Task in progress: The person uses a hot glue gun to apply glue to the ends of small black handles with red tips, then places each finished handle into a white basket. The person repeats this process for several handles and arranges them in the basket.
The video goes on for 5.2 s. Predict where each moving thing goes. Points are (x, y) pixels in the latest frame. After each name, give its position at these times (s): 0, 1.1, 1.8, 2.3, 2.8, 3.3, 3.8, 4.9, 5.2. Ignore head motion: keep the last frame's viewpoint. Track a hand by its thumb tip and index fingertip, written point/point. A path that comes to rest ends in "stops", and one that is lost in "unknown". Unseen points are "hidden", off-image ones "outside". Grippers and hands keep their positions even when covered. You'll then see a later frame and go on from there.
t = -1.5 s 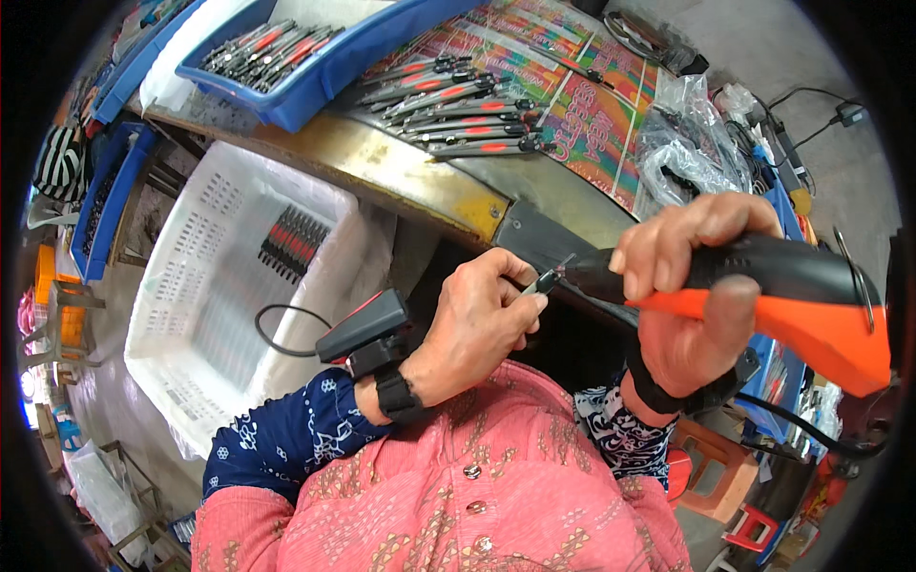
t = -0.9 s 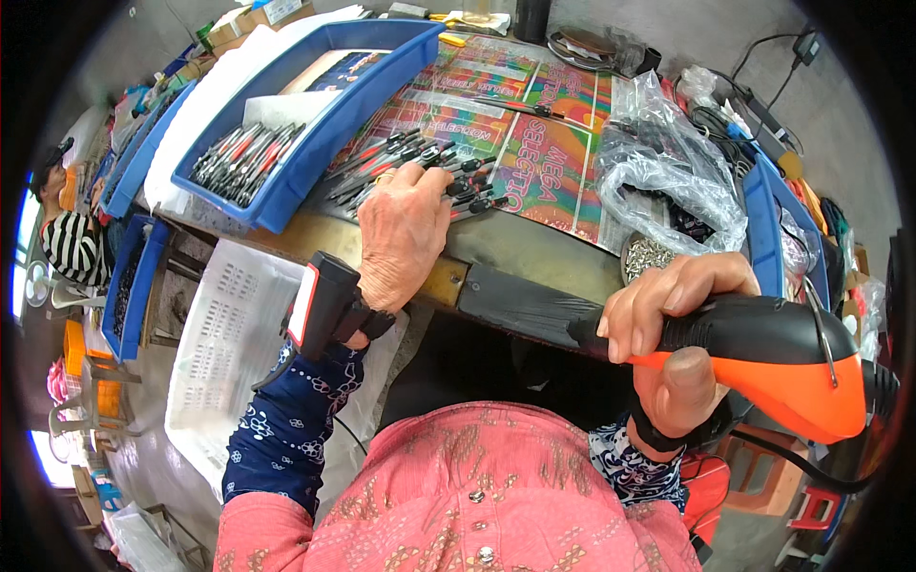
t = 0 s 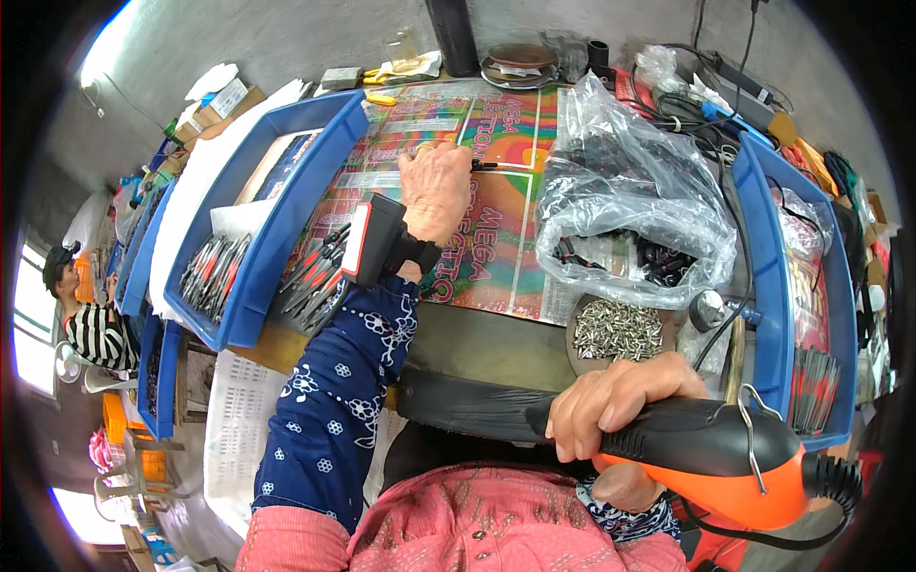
orange and black corded glue gun: (701, 450) outside (424, 550) (427, 540) (408, 542) (382, 530) (369, 529) (357, 521) (333, 507)
black and grey handle with red accent: (479, 166) (435, 421) (447, 426) stops
left hand: (461, 167)/(464, 166) (435, 434)/(439, 417) (454, 433)/(457, 438) stops
right hand: (603, 496)/(616, 411) outside/(530, 476) outside/(430, 460) outside/(428, 481) (397, 569)/(415, 478) (357, 518)/(398, 463) (326, 523)/(390, 434) (326, 530)/(377, 447) (306, 495)/(359, 436)

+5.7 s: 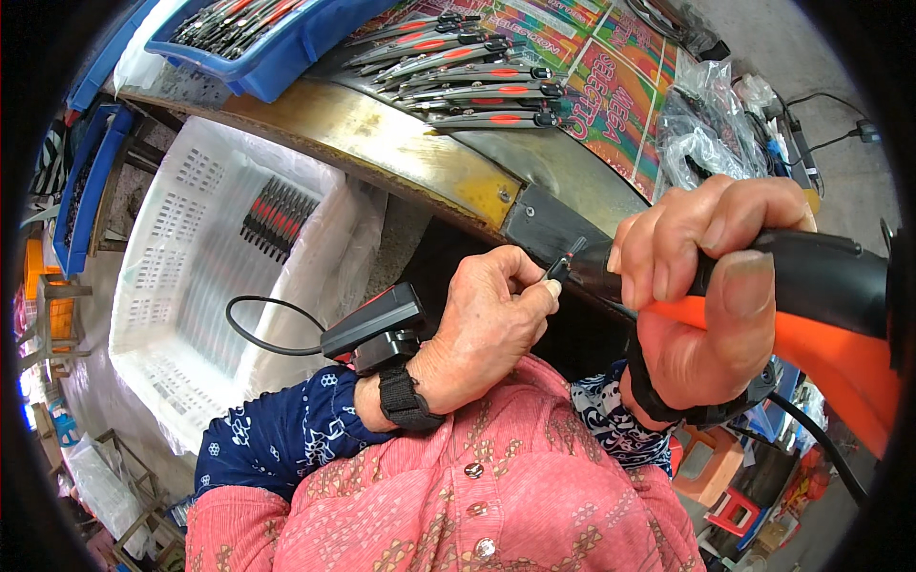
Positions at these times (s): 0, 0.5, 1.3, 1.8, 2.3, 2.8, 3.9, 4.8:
orange and black corded glue gun: (787, 297) (793, 301) (826, 327) (879, 283) (852, 143) (796, 61) (754, 38) (760, 37)
black and grey handle with red accent: (557, 270) (556, 269) (554, 272) (560, 233) (555, 215) (543, 236) hidden (550, 233)
left hand: (557, 287)/(548, 298) (555, 286)/(547, 297) (555, 283)/(548, 291) (557, 246)/(549, 251) (550, 223)/(547, 230) (536, 245)/(532, 234) (522, 274)/(521, 254) (540, 242)/(534, 234)
right hand: (747, 269)/(716, 217) (721, 265)/(707, 195) (843, 324)/(847, 266) unknown

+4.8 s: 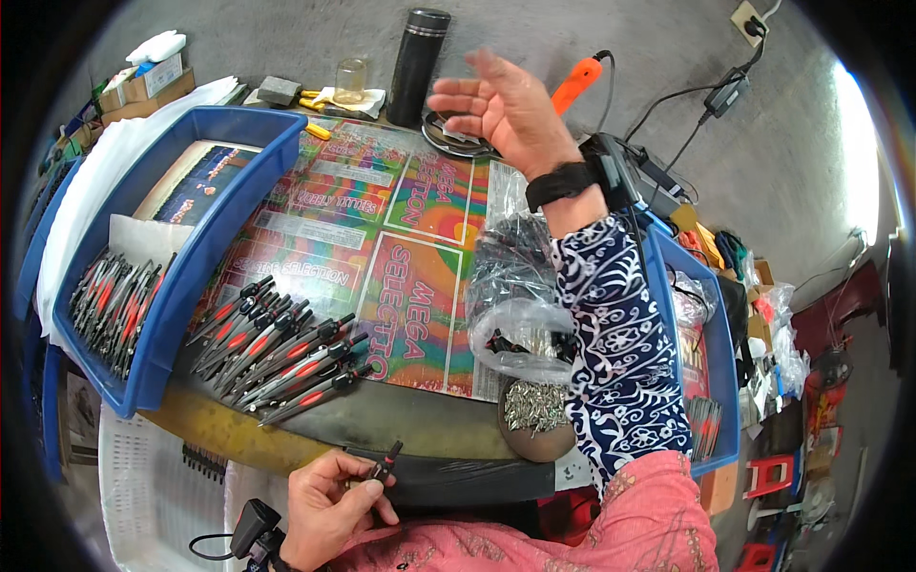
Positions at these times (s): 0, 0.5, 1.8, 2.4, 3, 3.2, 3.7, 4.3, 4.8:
black and grey handle with red accent: (381, 470) (383, 468) (374, 475) (377, 475) (380, 478) (379, 478) (378, 475) (321, 475) (316, 358)
left hand: (374, 483)/(369, 476) (376, 479)/(374, 474) (366, 484)/(358, 479) (373, 485)/(376, 478) (371, 485)/(362, 479) (374, 488)/(379, 479) (371, 482)/(362, 476) (314, 489)/(316, 482) (318, 390)/(293, 357)
right hand: (491, 54)/(467, 60) (578, 252)/(587, 250) (614, 160)/(624, 162) (589, 199)/(602, 205) (607, 195)/(616, 203) (602, 188)/(609, 195) (593, 201)/(598, 200) (548, 198)/(541, 185) (480, 420)/(474, 386)

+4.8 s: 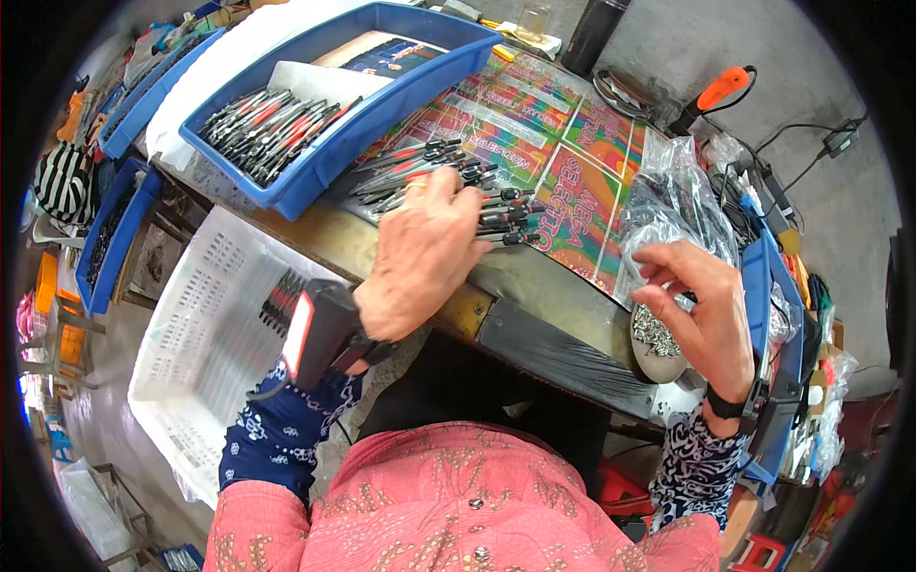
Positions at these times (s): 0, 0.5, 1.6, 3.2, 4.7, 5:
bunch of black and red handles: (490, 226) (471, 209) (524, 209) (256, 300) (252, 287) (254, 284)
left hand: (481, 243)/(474, 203) (496, 222)/(487, 204) (500, 240)/(506, 219) (265, 300)/(252, 296) (265, 290)/(265, 286) (266, 289)/(266, 287)
right hand: (641, 291)/(646, 258) (633, 334)/(634, 304) (576, 343)/(581, 309) (575, 292)/(579, 291) (583, 283)/(592, 292) (581, 284)/(591, 293)

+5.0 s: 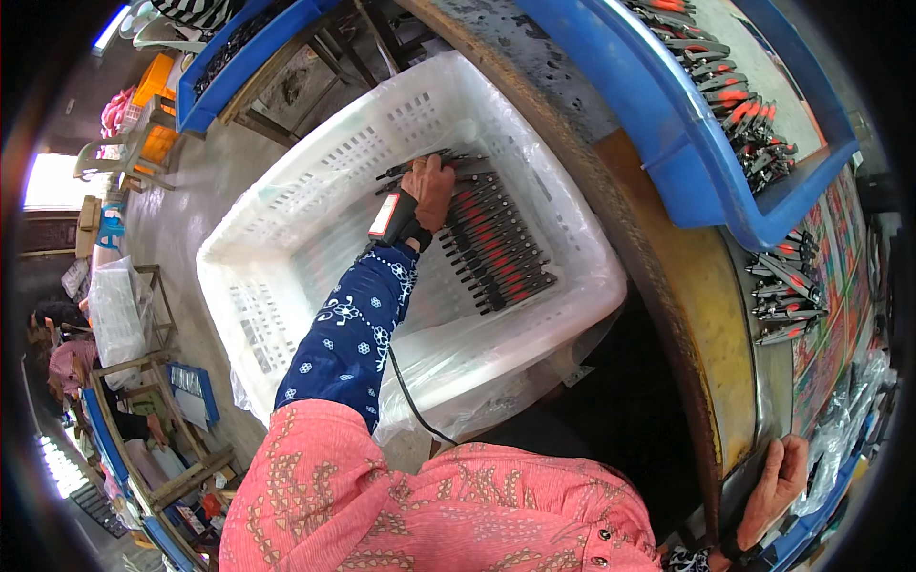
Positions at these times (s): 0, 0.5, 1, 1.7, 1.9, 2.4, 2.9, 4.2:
left hand: (444, 179)/(444, 177) (436, 179)/(443, 174) (421, 174)/(425, 170) (420, 187)/(417, 176) (421, 186)/(419, 178) (451, 191)/(447, 181) (452, 188)/(451, 181) (393, 194)/(395, 180)

